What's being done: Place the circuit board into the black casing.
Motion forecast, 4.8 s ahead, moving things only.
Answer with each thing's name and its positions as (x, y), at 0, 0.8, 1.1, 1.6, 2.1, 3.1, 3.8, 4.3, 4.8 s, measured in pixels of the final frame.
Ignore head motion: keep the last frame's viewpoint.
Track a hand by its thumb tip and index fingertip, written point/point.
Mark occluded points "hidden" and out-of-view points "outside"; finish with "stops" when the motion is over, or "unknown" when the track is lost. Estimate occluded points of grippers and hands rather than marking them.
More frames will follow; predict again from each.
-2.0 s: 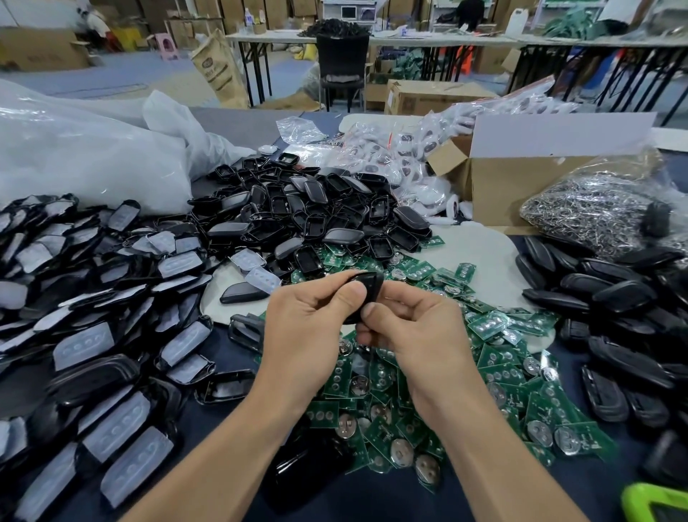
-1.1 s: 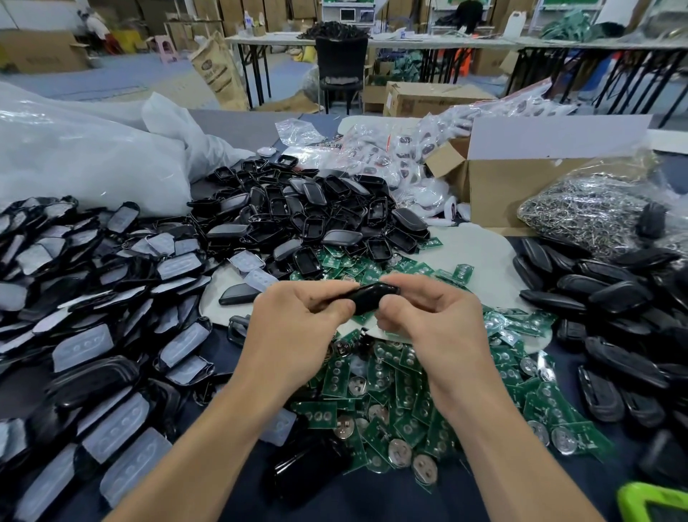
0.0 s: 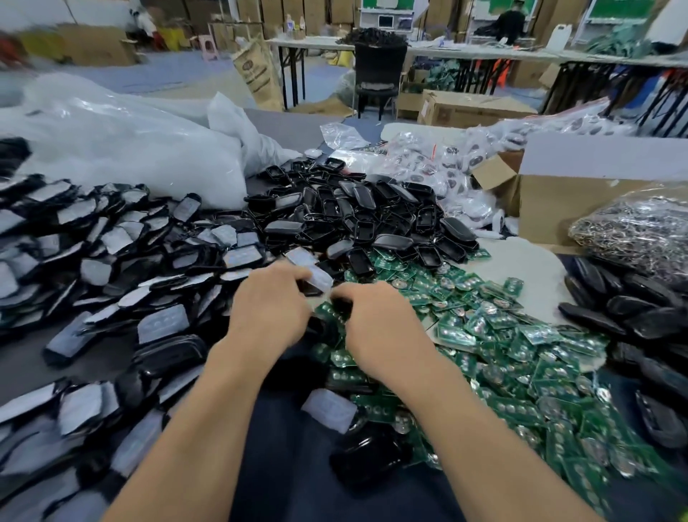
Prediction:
black casing shell: hidden (411, 281) (396, 293) (363, 277) (405, 305) (407, 312) (383, 296) (399, 315) (411, 301)
left hand: (290, 294)/(309, 268) (417, 300)/(421, 266) (396, 278)/(400, 260) (353, 251)/(375, 261) (406, 278)/(419, 282) (415, 282)/(433, 277) (379, 262)/(405, 288) (402, 303)/(416, 284) (396, 301)/(394, 273)
right hand: (359, 319)/(327, 292) (420, 298)/(417, 291) (452, 291)/(437, 281) (398, 338)/(391, 339) (449, 295)/(447, 278) (408, 316)/(432, 275) (442, 311)/(452, 293) (430, 303)/(441, 294) (430, 298)/(443, 289)

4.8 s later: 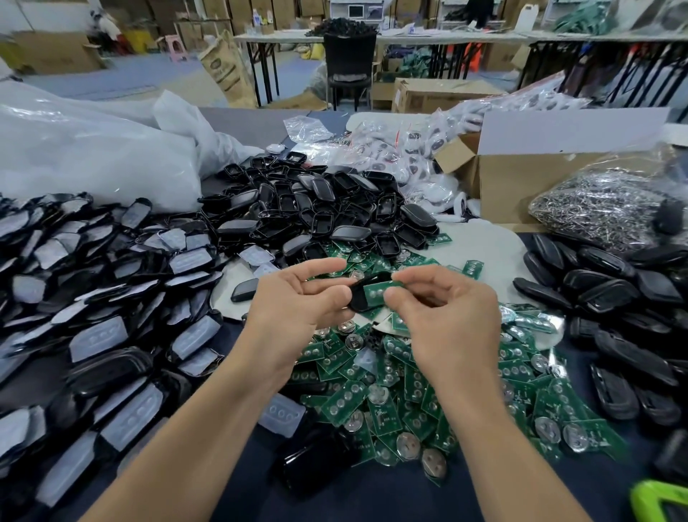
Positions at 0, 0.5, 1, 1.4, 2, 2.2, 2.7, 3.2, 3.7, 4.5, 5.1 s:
black casing shell: (363, 293) (362, 301) (360, 308) (361, 274) (358, 302) (365, 298) (370, 303) (368, 299) (368, 303) (372, 296) (377, 296)
green circuit board: (381, 294) (370, 302) (375, 302) (375, 293) (366, 305) (372, 301) stops
left hand: (347, 294)/(344, 265) (353, 307)/(361, 276) (335, 302)/(354, 277) (360, 292)/(372, 278) (354, 286)/(368, 283) (358, 305)/(373, 285) (364, 310)/(372, 291) (362, 306)/(370, 286) (362, 310)/(370, 288) (369, 309)/(368, 282) (376, 306)/(386, 297)
right hand: (379, 287)/(389, 278) (370, 296)/(374, 288) (378, 304)/(384, 294) (385, 292)/(390, 286) (371, 296)/(368, 284) (382, 289)/(381, 278) (387, 294)/(386, 286) (386, 287)/(385, 280) (384, 293)/(383, 286) (373, 288)/(397, 266) (381, 301)/(381, 290)

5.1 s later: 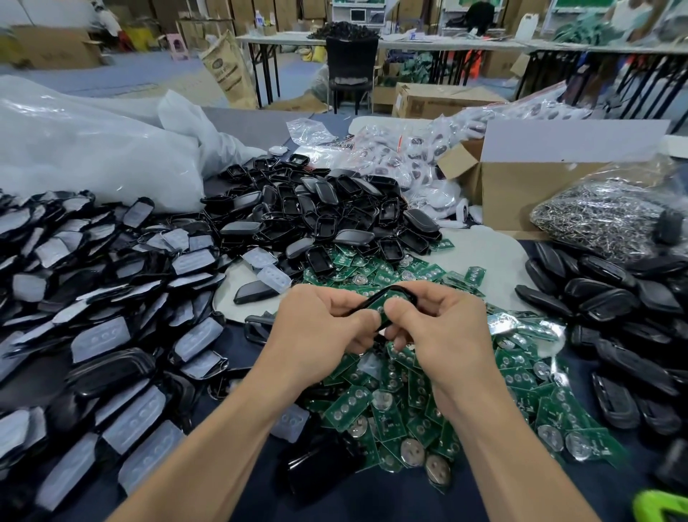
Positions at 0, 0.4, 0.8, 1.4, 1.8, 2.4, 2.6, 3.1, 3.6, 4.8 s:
left hand: (380, 311)/(391, 303) (375, 306)/(385, 299) (380, 301)/(390, 290) (372, 301)/(368, 288) (373, 303)/(369, 290) (377, 304)/(379, 287) (373, 299)/(370, 278) (368, 309)/(362, 297) (374, 325)/(363, 324) (373, 314)/(362, 303)
right hand: (385, 306)/(385, 295) (387, 293)/(386, 284) (392, 288)/(395, 285) (389, 297)/(393, 269) (382, 295)/(396, 289) (397, 294)/(401, 281) (391, 297)/(398, 289) (383, 304)/(392, 295) (384, 308)/(387, 306) (390, 304)/(392, 302)

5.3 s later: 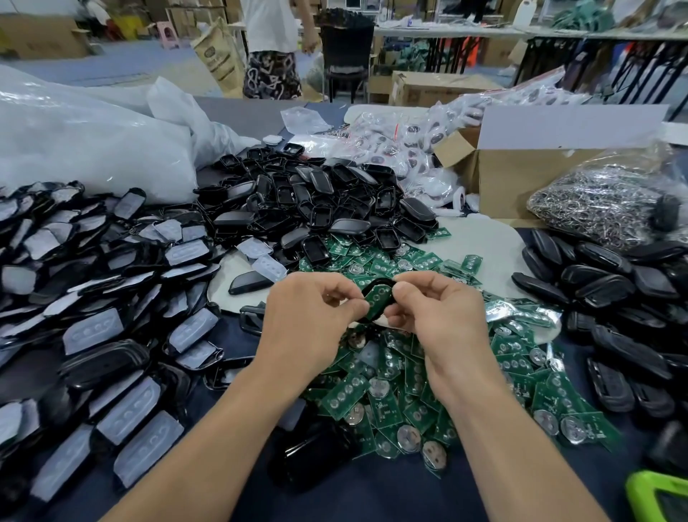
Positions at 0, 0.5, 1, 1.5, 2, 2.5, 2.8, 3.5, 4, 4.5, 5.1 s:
green circuit board: (376, 300) (376, 301) (376, 305) (375, 300) (375, 294) (380, 292) (380, 283) (376, 302) (366, 292) (375, 289) (366, 296)
translucent gray button pad: (270, 268) (270, 268) (270, 268) (270, 268) (270, 268) (270, 268) (270, 268) (266, 267) (269, 250) (310, 285) (315, 289)
black cover with gray button pad: (187, 252) (187, 252) (187, 252) (187, 252) (187, 252) (187, 252) (187, 252) (187, 252) (187, 252) (187, 252) (204, 257)
left hand: (368, 302)/(365, 299) (363, 296)/(365, 304) (366, 305)/(367, 309) (370, 309)/(376, 290) (372, 293)/(375, 283) (374, 310)/(397, 292) (368, 294)/(375, 285) (262, 276)/(263, 240) (272, 251)/(280, 236) (311, 261)/(307, 265) (180, 279)/(202, 256)
right hand: (396, 290)/(394, 284) (400, 289)/(388, 281) (380, 296)/(385, 294) (384, 296)/(380, 292) (381, 283)/(387, 269) (375, 302)/(380, 284) (375, 291)/(374, 288) (374, 306)/(359, 283) (373, 314)/(352, 282) (377, 301)/(361, 279) (369, 313)/(355, 288)

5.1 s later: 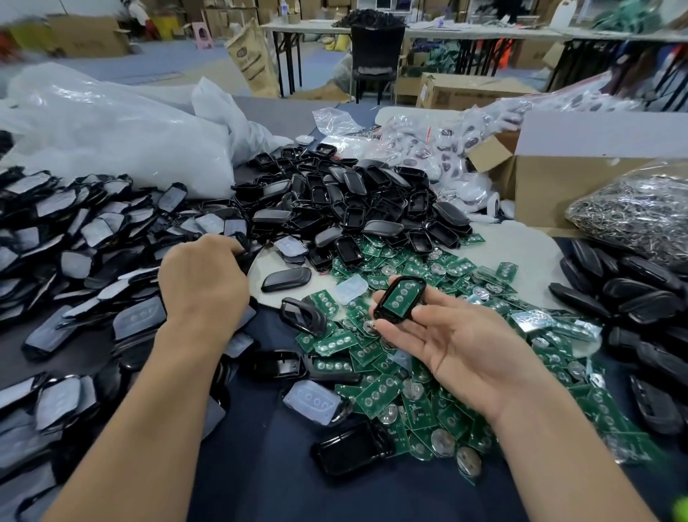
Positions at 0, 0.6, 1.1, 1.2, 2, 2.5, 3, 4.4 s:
black casing shell: (399, 300) (401, 297) (399, 298) (399, 298) (414, 295) (416, 286) (414, 294) (401, 297)
green circuit board: (401, 298) (403, 295) (401, 293) (401, 294) (419, 287) (420, 283) hidden hidden
black cover with gray button pad: (243, 252) (296, 249) (385, 262) (388, 271) (396, 281) (404, 287) (411, 289) (400, 292)
left hand: (220, 272)/(240, 250) (298, 254)/(309, 236) (374, 281)/(386, 260) (374, 288)/(391, 272) (391, 285)/(387, 278) (413, 294)/(417, 262) (397, 293)/(400, 262) (390, 296)/(389, 283)
right hand: (404, 315)/(390, 289) (405, 315)/(390, 294) (406, 307)/(393, 293) (406, 306)/(391, 294) (406, 300)/(402, 300) (411, 300)/(391, 284) (409, 295)/(395, 281) (406, 301)/(391, 283)

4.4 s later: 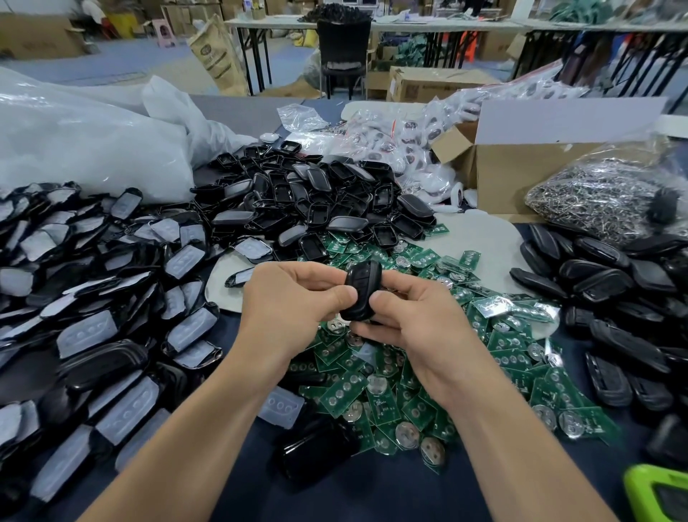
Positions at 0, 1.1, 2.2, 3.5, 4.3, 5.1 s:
black casing shell: (363, 293) (371, 283) (377, 286) (370, 289) (368, 285) (362, 274)
black cover with gray button pad: (361, 287) (368, 278) (373, 280) (370, 284) (368, 280) (360, 270)
left hand: (353, 292)/(350, 279) (375, 306)/(376, 266) (359, 281)/(375, 242) (350, 274)/(362, 263) (360, 279)/(366, 261) (361, 261)/(379, 241)
right hand: (369, 296)/(352, 279) (366, 293)/(359, 274) (365, 292)/(365, 273) (375, 295)/(371, 272) (371, 290)/(372, 269) (362, 279)/(361, 266)

